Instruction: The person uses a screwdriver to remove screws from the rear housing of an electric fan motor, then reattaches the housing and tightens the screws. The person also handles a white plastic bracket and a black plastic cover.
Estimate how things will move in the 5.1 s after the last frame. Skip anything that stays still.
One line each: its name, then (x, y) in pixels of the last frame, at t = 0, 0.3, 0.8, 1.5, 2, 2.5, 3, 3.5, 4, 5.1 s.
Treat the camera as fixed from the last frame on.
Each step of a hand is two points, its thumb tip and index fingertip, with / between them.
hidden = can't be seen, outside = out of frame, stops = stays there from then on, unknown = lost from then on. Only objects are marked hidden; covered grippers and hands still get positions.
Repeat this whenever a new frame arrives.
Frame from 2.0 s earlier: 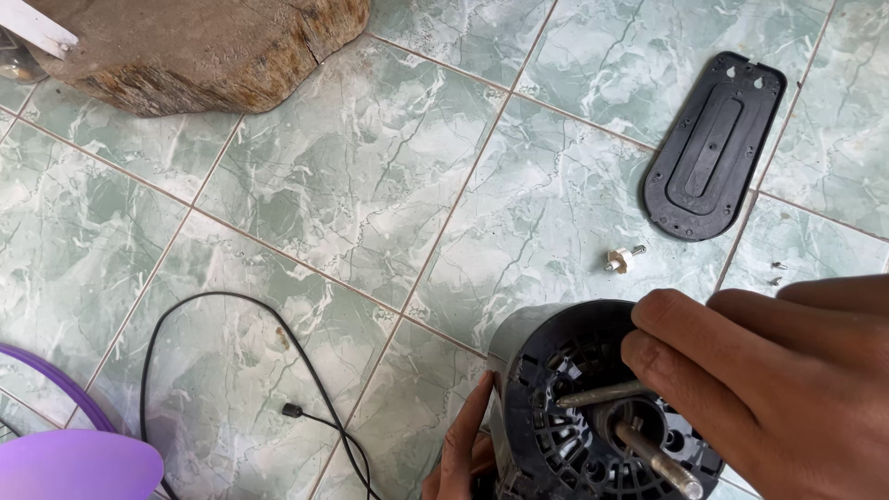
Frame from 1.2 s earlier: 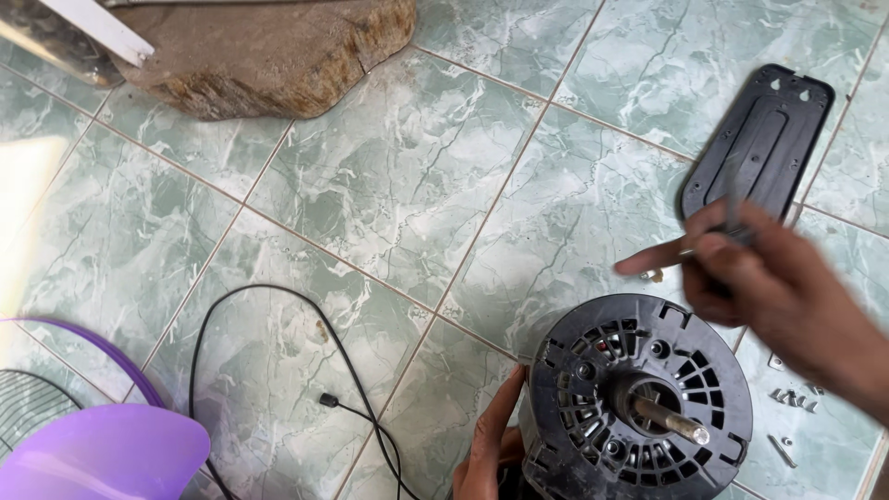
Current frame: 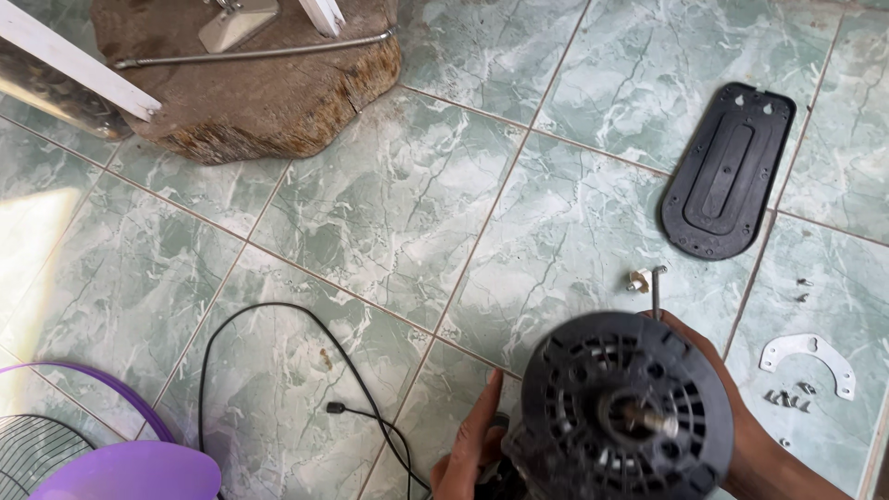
black fan motor housing: (625, 408) (634, 409) (641, 418) (672, 439) (611, 430) (582, 386) (568, 387) (569, 387) (579, 386) (580, 381)
black-handled screwdriver: (657, 294) (689, 313) (807, 346) (797, 344) (724, 328) (697, 284) (677, 274) (675, 281) (685, 286) (686, 229)
small metal screw: hidden hidden (740, 356) hidden hidden (637, 309) (618, 295) (618, 300) (625, 302) hidden
left hand: (490, 420)/(483, 370) (499, 432)/(497, 383) (500, 449)/(497, 393) outside/(550, 397) outside/(471, 420) outside/(462, 395) (549, 458)/(471, 370) (643, 485)/(517, 348) (643, 478)/(490, 339) (646, 471)/(494, 339)
right hand: (660, 339)/(643, 332) (670, 386)/(691, 337) (771, 340)/(755, 343) (759, 344)/(742, 350) (687, 328)/(670, 336) (655, 285)/(645, 293) (636, 280)/(632, 287) (639, 289)/(630, 290) (647, 290)/(640, 292) (627, 265)/(626, 255)

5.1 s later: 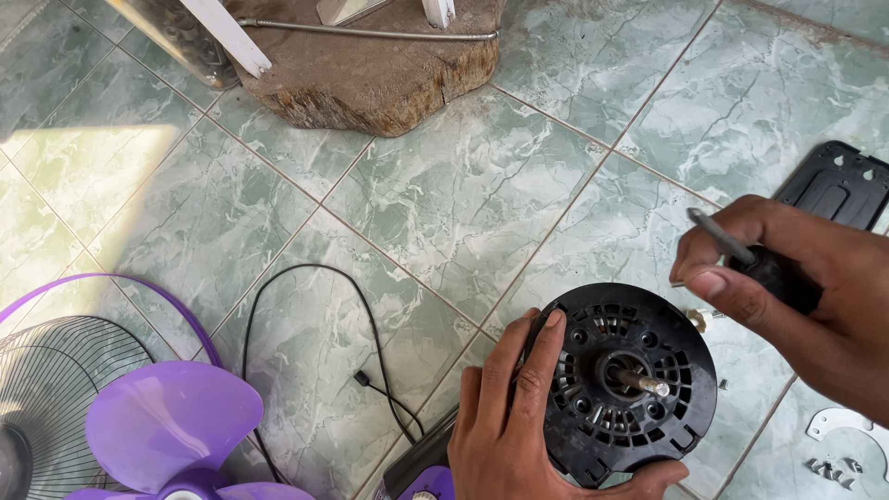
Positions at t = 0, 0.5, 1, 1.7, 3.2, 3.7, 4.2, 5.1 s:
black fan motor housing: (622, 378) (617, 387) (610, 386) (611, 380) (606, 369) (609, 386) stops
black-handled screwdriver: (757, 261) (602, 298) (591, 295) (590, 261) (623, 301) hidden hidden hidden
left hand: (669, 473)/(549, 322) (667, 471)/(542, 324) (664, 469)/(533, 330) stops
right hand: (690, 283)/(689, 275) (571, 341)/(607, 319) (565, 336)/(607, 316) (587, 331)/(607, 293) (694, 308)/(631, 292) (692, 316)/(633, 284) (635, 345)/(594, 261) (601, 362)/(622, 267)

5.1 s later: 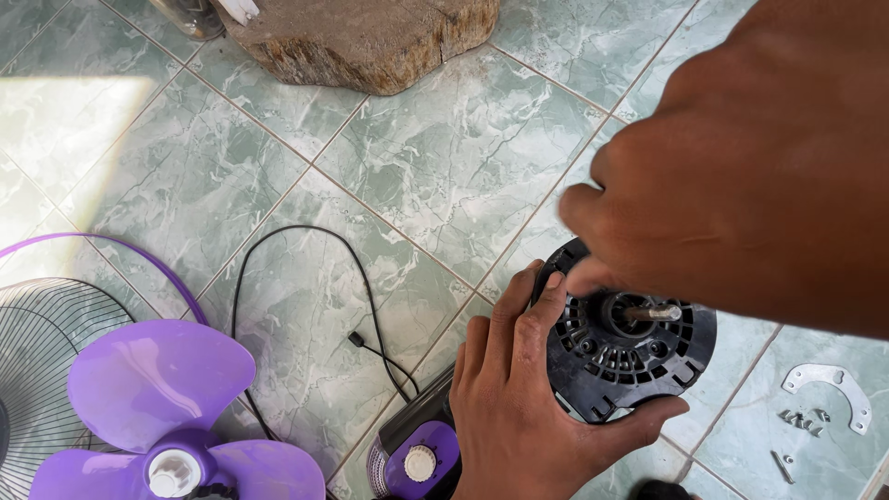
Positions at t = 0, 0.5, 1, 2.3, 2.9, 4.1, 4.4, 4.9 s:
black fan motor housing: (628, 333) (629, 336) (631, 334) (624, 336) (622, 347) (619, 338) (612, 343) (646, 357)
left hand: (675, 409)/(554, 279) (674, 413)/(553, 280) (676, 422)/(552, 284) (672, 418)/(548, 279) (659, 424)/(543, 285) (659, 413)/(541, 283) (656, 413)/(538, 282) (622, 451)/(558, 294)
right hand: (629, 303)/(650, 211) (699, 274)/(639, 218) (667, 291)/(667, 212) (675, 282)/(596, 209) (662, 317)/(624, 237) (683, 282)/(674, 231) (706, 281)/(644, 224) (729, 309)/(687, 267)

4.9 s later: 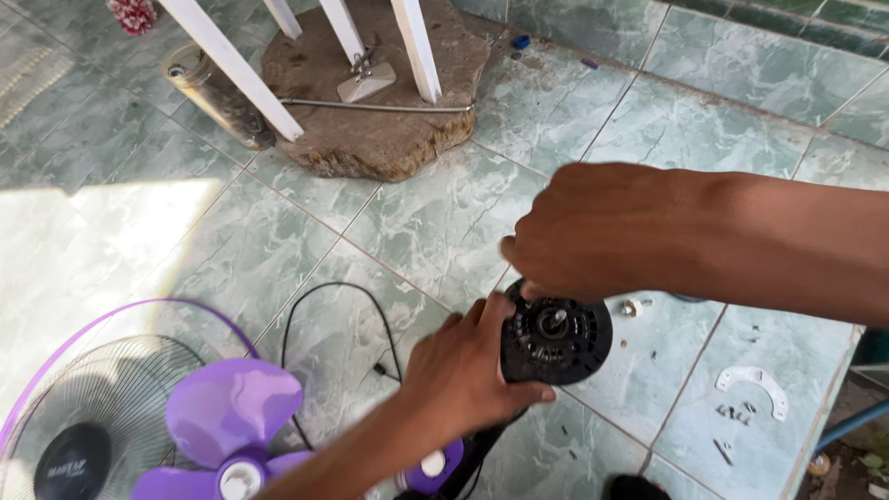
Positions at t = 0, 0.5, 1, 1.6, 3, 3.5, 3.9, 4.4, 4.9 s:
black fan motor housing: (556, 335) (542, 326) (545, 322) (544, 324) (535, 322) (539, 324) (536, 315) (542, 303) (539, 301)
black-handled screwdriver: hidden hidden hidden hidden hidden hidden (511, 189) (630, 339) (554, 413)
small metal screw: (653, 354) (653, 354) (653, 354) (653, 354) (653, 354) (653, 354) (653, 354) (653, 354) (647, 327)
left hand: (545, 400)/(497, 300) (496, 321)/(502, 280) (506, 297)/(506, 288) (513, 327)/(503, 286) (509, 325)/(522, 277) (512, 320)/(526, 270) (508, 323)/(527, 270) (511, 316)/(537, 257) (511, 313)/(539, 252)
right hand: (577, 285)/(555, 265) (557, 288)/(540, 265) (525, 287)/(497, 253) (531, 287)/(546, 257) (507, 291)/(520, 261) (524, 290)/(524, 273) (544, 231)/(562, 207) (633, 380)/(632, 354) (642, 347)/(645, 328)

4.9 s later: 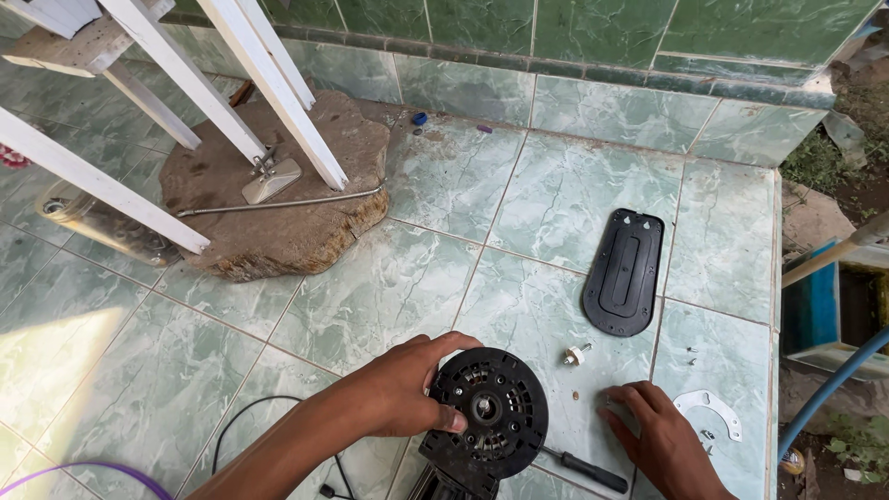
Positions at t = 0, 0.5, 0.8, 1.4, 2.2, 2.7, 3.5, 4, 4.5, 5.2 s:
black fan motor housing: (488, 411) (490, 420) (490, 428) (482, 423) (482, 427) (486, 422) (492, 435) (509, 435) (505, 446) (501, 449)
black-handled screwdriver: (586, 469) (586, 469) (586, 469) (586, 469) (586, 469) (586, 469) (586, 469) outside (554, 393) (551, 401)
small metal screw: (601, 398) (592, 380) hidden hidden hidden hidden (512, 457) hidden hidden hidden
left hand: (459, 434)/(479, 353) (456, 445)/(473, 359) (458, 454)/(474, 367) (452, 449)/(464, 367) (451, 452)/(464, 364) (459, 451)/(467, 365) (444, 445)/(496, 361) (503, 447)/(505, 438) (505, 432)/(494, 415) (493, 424)/(491, 403)
right hand: (610, 420)/(608, 398) (601, 396)/(596, 388) (506, 418)/(514, 412) (500, 451)/(520, 442) (502, 464)/(516, 444) (508, 449)/(533, 422) outside/(577, 491) outside (606, 415)/(585, 395) (592, 435)/(551, 404)

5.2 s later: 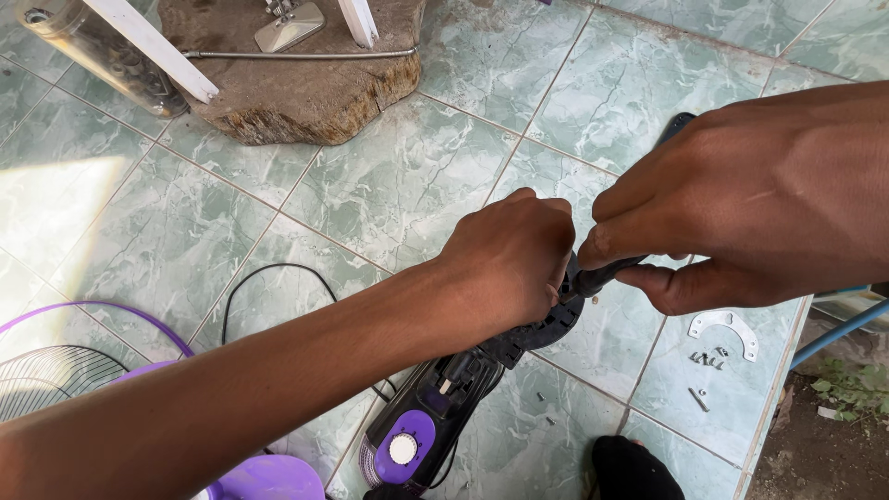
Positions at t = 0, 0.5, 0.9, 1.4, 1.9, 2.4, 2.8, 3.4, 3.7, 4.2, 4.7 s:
black fan motor housing: (545, 312) (534, 319) (537, 308) (536, 317) (534, 318) (524, 311) (522, 311) (532, 300) stops
black-handled screwdriver: (600, 275) (591, 283) (590, 288) (583, 287) (562, 302) (548, 297) (557, 292) (574, 285) (569, 287) stops
left hand: (539, 288)/(540, 268) (549, 286)/(525, 279) (526, 323)/(547, 295) (532, 318)/(534, 307) (533, 316)/(532, 308) (537, 326)/(546, 278) (557, 321)/(562, 269) (555, 304)/(570, 244) (560, 314)/(568, 250) (560, 311)/(550, 273) (569, 325)/(574, 258)
right hand: (654, 302)/(608, 273) (647, 309)/(585, 280) (645, 313)/(587, 284) (641, 308)/(591, 278) (645, 316)/(627, 292) (619, 327)/(623, 298) (608, 321)/(603, 273) (608, 311)/(612, 259) (608, 317)/(627, 254) (600, 321)/(617, 253) (605, 315)/(614, 253)

